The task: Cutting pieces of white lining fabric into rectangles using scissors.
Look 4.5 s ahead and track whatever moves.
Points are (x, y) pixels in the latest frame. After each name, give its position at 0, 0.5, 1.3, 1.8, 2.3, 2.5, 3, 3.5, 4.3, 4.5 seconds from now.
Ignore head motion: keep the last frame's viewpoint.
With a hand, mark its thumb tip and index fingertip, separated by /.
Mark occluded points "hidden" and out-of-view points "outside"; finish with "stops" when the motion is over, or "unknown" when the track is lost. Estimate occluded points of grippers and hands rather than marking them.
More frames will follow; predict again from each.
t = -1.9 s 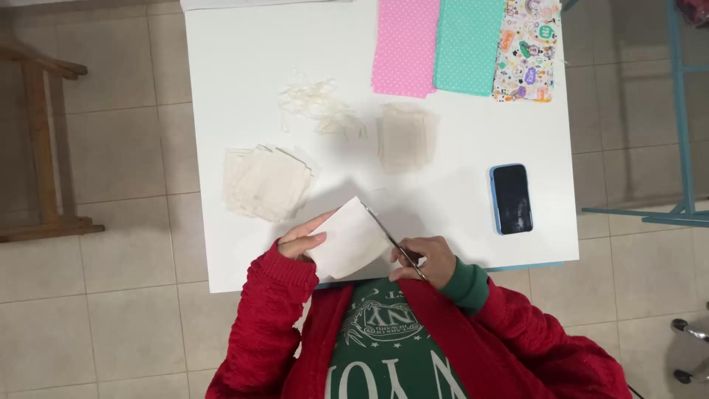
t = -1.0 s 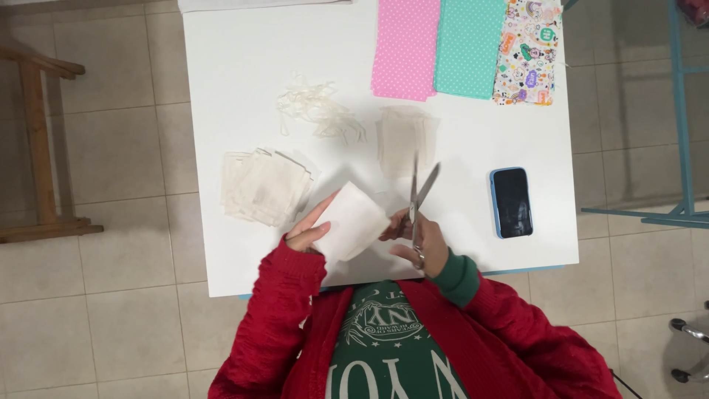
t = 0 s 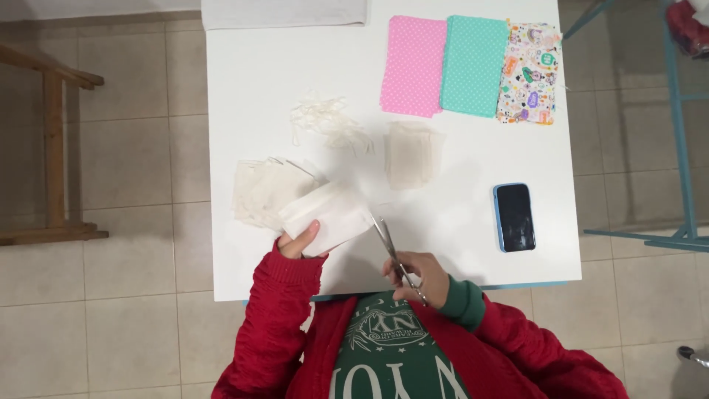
metal scissors: (394, 258) (384, 251) (384, 248) (386, 244) (382, 238) (383, 237) (379, 230) (387, 213) (427, 223) (438, 224)
white lining fabric piece: (327, 218) (323, 217) (321, 217) (325, 221) (325, 222) (327, 221) (329, 218) (268, 198) (253, 207) (253, 207)
left hand: (320, 220)/(316, 212) (315, 218)/(314, 210) (314, 212)/(314, 202) (313, 220)/(310, 210) (314, 226)/(310, 214) (315, 226)/(312, 213) (320, 221)/(316, 210) (280, 226)/(258, 204) (393, 229)/(397, 205) (374, 200)/(364, 172)
right hand: (388, 300)/(385, 272) (371, 291)/(377, 266) (371, 283)/(382, 271) (370, 283)/(379, 263) (368, 274)/(381, 260) (369, 270)/(383, 260) (365, 266)/(377, 255) (383, 230)/(387, 241) (415, 239)/(418, 247) (427, 239)/(428, 248)

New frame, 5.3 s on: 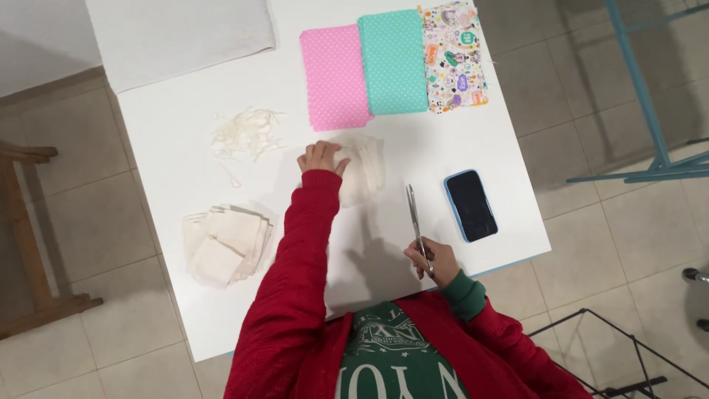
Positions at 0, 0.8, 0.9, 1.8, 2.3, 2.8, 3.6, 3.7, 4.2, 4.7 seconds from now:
metal scissors: (418, 231) (409, 190) (381, 192) (342, 269) (339, 270) (338, 272) (336, 262) (332, 257) (327, 240) (336, 212)
white lining fabric piece: (354, 171) (344, 225) (320, 251) (254, 277) (250, 283) (249, 290) (257, 291) (257, 290) (250, 277) (307, 315)
left hand: (348, 159)/(341, 149) (310, 221)/(318, 242) (336, 213)/(364, 211) (260, 246)/(262, 212) (259, 250)/(251, 215) (262, 260)/(251, 224) (267, 258)/(257, 222) (268, 259)/(258, 223) (257, 243)/(253, 211) (325, 290)/(314, 280)
right hand: (407, 250)/(412, 257) (375, 220)/(397, 207) (353, 233)/(371, 213) (333, 319)/(339, 291) (331, 312)/(348, 299) (330, 320)/(340, 297) (329, 314)/(339, 289) (327, 308)/(338, 285) (325, 280)/(340, 271) (330, 271)/(337, 242)

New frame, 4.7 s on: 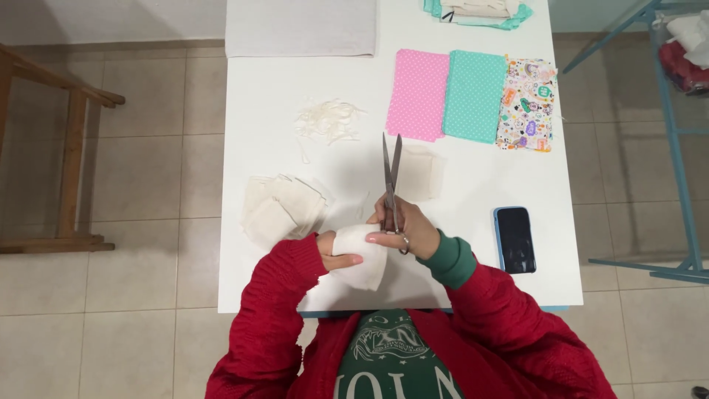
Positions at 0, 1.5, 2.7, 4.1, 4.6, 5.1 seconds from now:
metal scissors: (391, 191) (384, 251) (382, 228) (434, 230) (459, 240) (465, 223)
white lining fabric piece: (359, 256) (330, 226) (338, 223) (264, 211) stops
left hand: (360, 258)/(344, 253) (315, 239)/(317, 213) (328, 226)/(332, 202) (391, 236)/(382, 206) (394, 164)/(398, 148) (399, 172)/(396, 169)
right hand: (371, 240)/(383, 218) (370, 290)/(376, 269) (366, 266)/(377, 255) (421, 246)/(423, 254) (445, 253)/(445, 260) (437, 232)/(445, 229)

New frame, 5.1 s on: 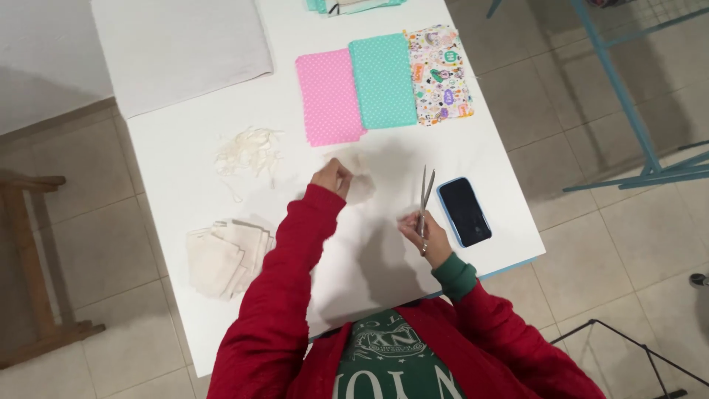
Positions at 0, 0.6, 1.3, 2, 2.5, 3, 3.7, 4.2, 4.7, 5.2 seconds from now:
metal scissors: (423, 211) (363, 212) (362, 292) (354, 286) (355, 285) (349, 284) (333, 267) (314, 229) (318, 201) (256, 254)
white lining fabric piece: (352, 174) (298, 280) (266, 287) (261, 304) (257, 310) (258, 306) (260, 284) (256, 261) (246, 290) (249, 328)
left hand: (350, 176)/(346, 174) (317, 273)/(317, 229) (273, 272)/(271, 259) (277, 281)/(275, 267) (276, 283)/(271, 268) (275, 282)/(274, 269) (278, 272)/(276, 261) (267, 247)/(265, 244) (262, 257)/(292, 249) (296, 283)/(304, 290)
right hand: (399, 228)/(407, 222) (335, 254)/(353, 234) (362, 332)/(359, 305) (355, 328)/(352, 298) (356, 326)/(362, 306) (348, 327)/(352, 304) (333, 306)/(343, 290) (315, 257)/(309, 248) (303, 244)/(314, 224) (272, 275)/(264, 252)

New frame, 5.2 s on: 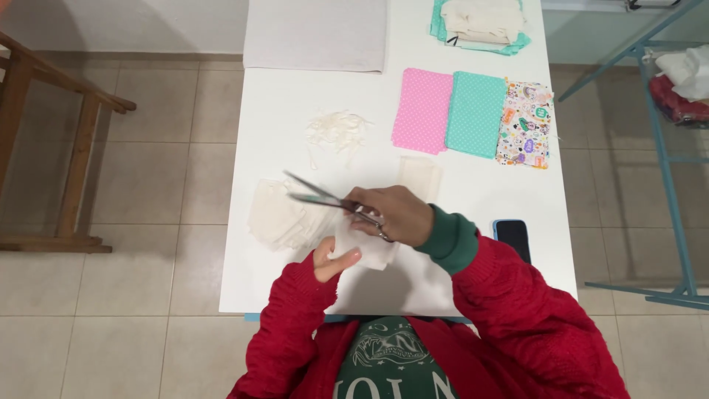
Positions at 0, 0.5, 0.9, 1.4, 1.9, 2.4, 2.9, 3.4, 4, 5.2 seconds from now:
metal scissors: (343, 204) (419, 195) (415, 198) (397, 223) (373, 256) (370, 250) (371, 250) (373, 253) (372, 253) (371, 244)
white lining fabric piece: (363, 239) (350, 228) (341, 231) (325, 227) (323, 229) (320, 229) (319, 226) (324, 228) (328, 227) (331, 228)
left hand: (352, 250)/(354, 260) (336, 234)/(340, 218) (349, 233)/(346, 219) (340, 229)/(334, 214) (340, 229)/(340, 224) (333, 228)/(332, 214) (333, 235)/(327, 211) (330, 235)/(323, 211) (335, 232)/(324, 210) (352, 238)/(344, 220)
right hand: (350, 227)/(350, 205) (378, 231)/(400, 216) (373, 232)/(395, 212) (374, 260)/(382, 247) (361, 294)/(363, 267) (362, 291)/(360, 262) (359, 291)/(362, 266) (360, 289)/(370, 274) (359, 291)/(368, 276) (355, 277)/(362, 259)

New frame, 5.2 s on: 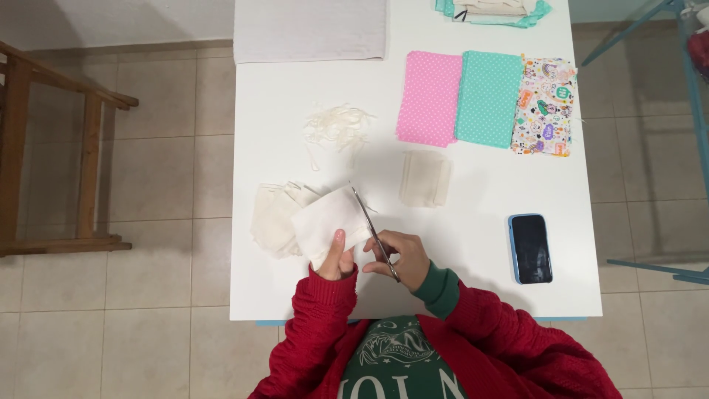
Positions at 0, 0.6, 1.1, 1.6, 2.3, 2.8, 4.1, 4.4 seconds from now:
metal scissors: (376, 236) (377, 228) (378, 227) (404, 205) (357, 173) (465, 234) (455, 200) (447, 214)
white lining fabric piece: (331, 224) (335, 222) (339, 219) (282, 213) (278, 224) stops
white lining fabric piece: (425, 180) (425, 180) (425, 180) (425, 180) (425, 180) (425, 180) (382, 238) (374, 245)
left hand: (355, 231)/(347, 212) (351, 227)/(339, 208) (350, 223)/(339, 204) (297, 219)/(284, 231) (280, 232)/(245, 220) (408, 176)/(397, 162) (349, 228)/(386, 215) (359, 241)/(370, 212)
right hand: (360, 271)/(368, 251) (364, 266)/(374, 255) (366, 261)/(379, 257) (389, 227)/(394, 227) (352, 191)/(354, 169) (450, 246)/(453, 232) (414, 227)/(434, 224) (413, 244)/(426, 238)

